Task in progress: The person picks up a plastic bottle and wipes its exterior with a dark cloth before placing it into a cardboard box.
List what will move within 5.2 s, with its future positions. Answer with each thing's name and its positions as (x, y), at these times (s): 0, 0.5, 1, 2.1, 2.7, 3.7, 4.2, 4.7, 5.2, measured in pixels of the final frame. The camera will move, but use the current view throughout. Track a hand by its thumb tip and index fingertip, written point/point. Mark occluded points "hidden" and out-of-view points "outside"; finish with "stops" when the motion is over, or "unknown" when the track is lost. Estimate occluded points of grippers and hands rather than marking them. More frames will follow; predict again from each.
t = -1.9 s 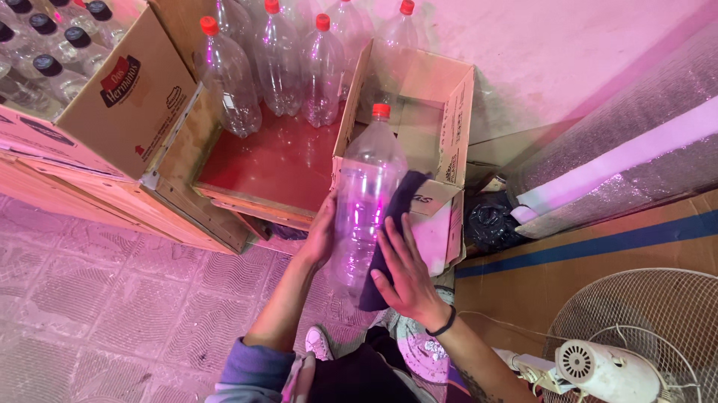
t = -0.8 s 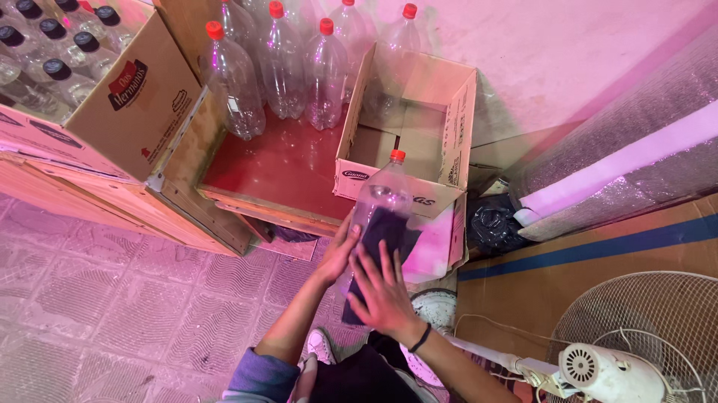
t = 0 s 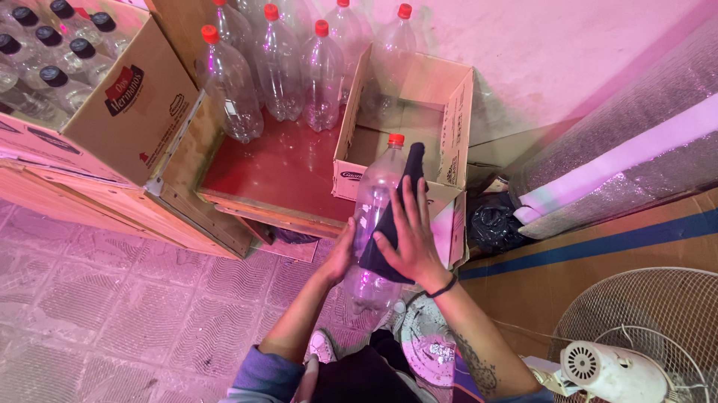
clear plastic bottle with red cap: (380, 222) (382, 223) (362, 203) (383, 202) (433, 83) (441, 92) (441, 93) (450, 83) (450, 83)
dark cloth: (398, 218) (393, 223) (376, 254) (374, 273) (474, 223) (472, 198) (470, 190) (476, 158) (409, 146)
left hand: (355, 214)/(363, 209) (359, 221)/(363, 210) (329, 196)/(349, 193) (358, 209)/(355, 188) (420, 122)/(387, 81) (439, 119)/(413, 85) (436, 127)/(405, 87) (408, 122)/(396, 102) (330, 102)/(294, 64)
right hand: (374, 233)/(390, 189) (365, 236)/(376, 200) (357, 286)/(357, 249) (363, 301)/(355, 276) (499, 214)/(494, 199) (484, 189)/(476, 183) (484, 183)/(473, 177) (496, 155)/(486, 143) (428, 136)/(419, 126)

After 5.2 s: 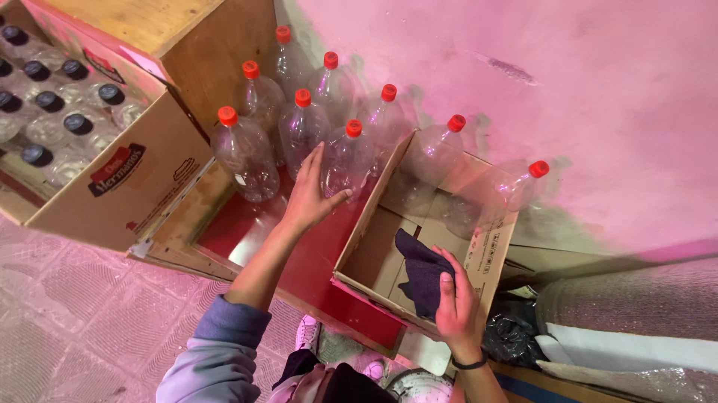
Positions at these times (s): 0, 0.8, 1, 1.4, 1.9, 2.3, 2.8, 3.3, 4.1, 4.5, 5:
clear plastic bottle with red cap: (347, 163) (345, 171) (327, 161) (348, 281) (375, 355) (372, 367) (376, 352) (383, 322) (378, 347) (380, 345) (389, 357)
dark cloth: (424, 274) (391, 255) (408, 264) (435, 324) (397, 402) (397, 359) (398, 334) (397, 385) (383, 392) (378, 400) outside
left hand: (351, 193)/(321, 144) (348, 197)/(323, 147) (327, 195)/(281, 127) (329, 273)/(317, 204) (341, 335)/(361, 289) (343, 336)/(363, 311) (358, 335)/(367, 297) (342, 320)/(350, 282) (358, 354)/(354, 308) (365, 348)/(359, 303) (368, 367)/(366, 311)
right hand: (448, 275)/(442, 251) (411, 260)/(412, 240) (429, 283)/(433, 254) (472, 363)/(486, 327) outside/(392, 396) (380, 387)/(395, 340) (365, 361)/(391, 317) outside/(383, 378) outside/(368, 371) outside/(350, 395) outside/(359, 402)

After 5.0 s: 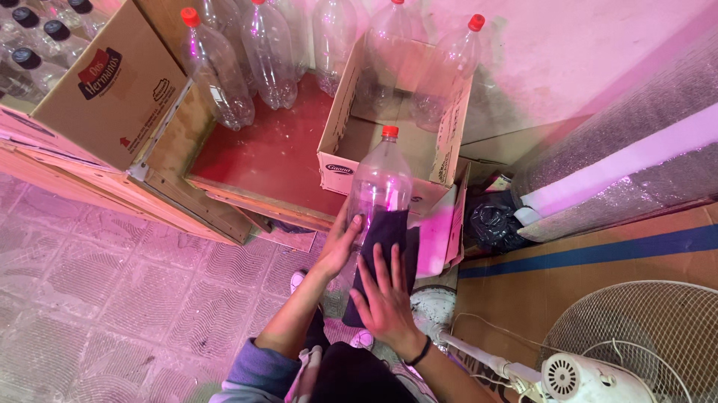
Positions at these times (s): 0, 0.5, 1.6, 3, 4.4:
clear plastic bottle with red cap: (377, 215) (370, 211) (378, 220) (387, 227) (386, 228)
dark cloth: (384, 260) (377, 254) (397, 192) (407, 195) (406, 203)
left hand: (359, 218)/(352, 192) (355, 215)/(346, 187) (355, 214)/(354, 190) (370, 217)/(369, 200) (369, 207)/(380, 193)
right hand: (351, 292)/(359, 257) (345, 287)/(350, 250) (371, 206)/(385, 169) (384, 207)/(399, 171) (384, 221)/(392, 184)

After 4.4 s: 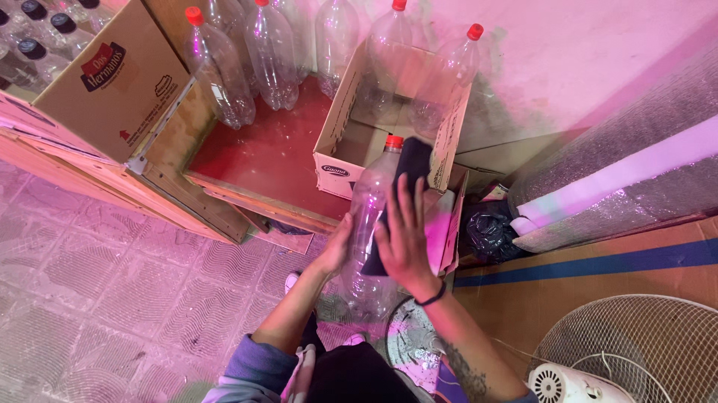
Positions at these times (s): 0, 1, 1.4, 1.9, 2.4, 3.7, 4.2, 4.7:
clear plastic bottle with red cap: (378, 227) (387, 208) (369, 122) (382, 57) (374, 91) (368, 94) stops
clear plastic bottle with red cap: (221, 71) (221, 71) (221, 71) (221, 71) (221, 71) (221, 71) (221, 71) (237, 86)
dark cloth: (401, 205) (397, 246) (397, 251) (422, 202) (405, 180) (379, 200) (317, 186) (283, 143)
left hand: (363, 207)/(376, 194) (369, 209)/(359, 184) (358, 156)/(340, 113) (378, 91)/(358, 54) (369, 122)/(356, 86) (296, 144)/(278, 121) (244, 112)/(189, 79) (255, 110)/(211, 88)
right hand: (378, 221)/(387, 185) (366, 267)/(361, 242) (405, 267)/(399, 245) (439, 201)/(438, 180) (417, 175)/(415, 160) (389, 189)/(384, 168) (325, 174)/(317, 156) (293, 135)/(286, 122)

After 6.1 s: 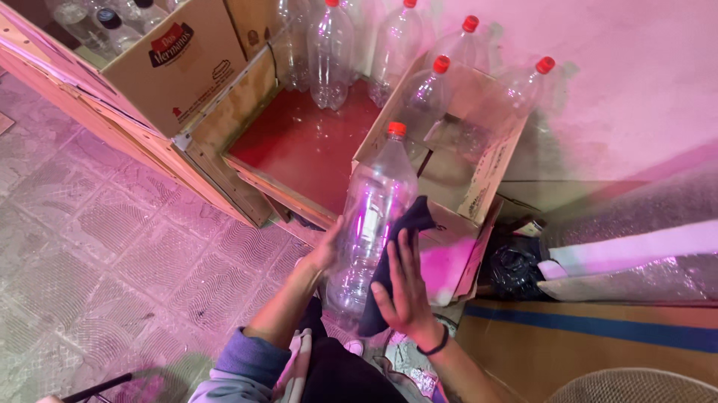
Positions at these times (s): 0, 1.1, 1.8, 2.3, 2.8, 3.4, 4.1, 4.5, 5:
clear plastic bottle with red cap: (370, 229) (420, 255) (407, 259) (419, 272) (416, 273) (415, 240) (413, 261) (420, 262) (425, 265)
dark cloth: (395, 263) (428, 263) (418, 293) (451, 250) (453, 254) (415, 301) (416, 295) (405, 300) (415, 300)
left hand: (343, 219)/(372, 202) (417, 249)/(407, 213) (395, 232)/(403, 213) (404, 262)/(406, 229) (409, 273)/(403, 228) (380, 230)/(408, 209) (395, 258)/(402, 230) (396, 265)/(400, 234) (394, 262)/(406, 232)
right hand: (376, 284)/(390, 245) (413, 267)/(427, 238) (395, 301)/(415, 266) (433, 253)/(461, 220) (426, 259)/(451, 226) (386, 325)/(402, 291) (382, 308)/(395, 274) (364, 327)/(377, 294) (376, 317)/(395, 285)

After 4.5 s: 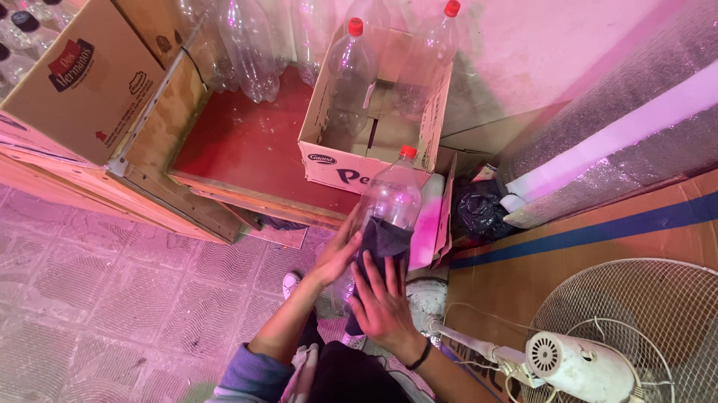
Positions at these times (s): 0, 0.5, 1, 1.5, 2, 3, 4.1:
clear plastic bottle with red cap: (384, 224) (390, 225) (375, 232) (386, 235) (392, 239) (375, 226) (386, 222)
dark cloth: (379, 263) (390, 261) (402, 233) (409, 224) (415, 214) (398, 221) (389, 256)
left hand: (362, 232)/(361, 204) (358, 229)/(366, 201) (352, 214)/(365, 197) (373, 230)/(371, 206) (381, 238)/(378, 207) (348, 210)/(365, 191) (356, 224)/(366, 199)
right hand: (348, 299)/(352, 265) (357, 287)/(367, 252) (380, 250)/(384, 213) (382, 238)/(387, 202) (394, 222)/(409, 186) (372, 239)/(380, 200) (355, 285)/(363, 250)

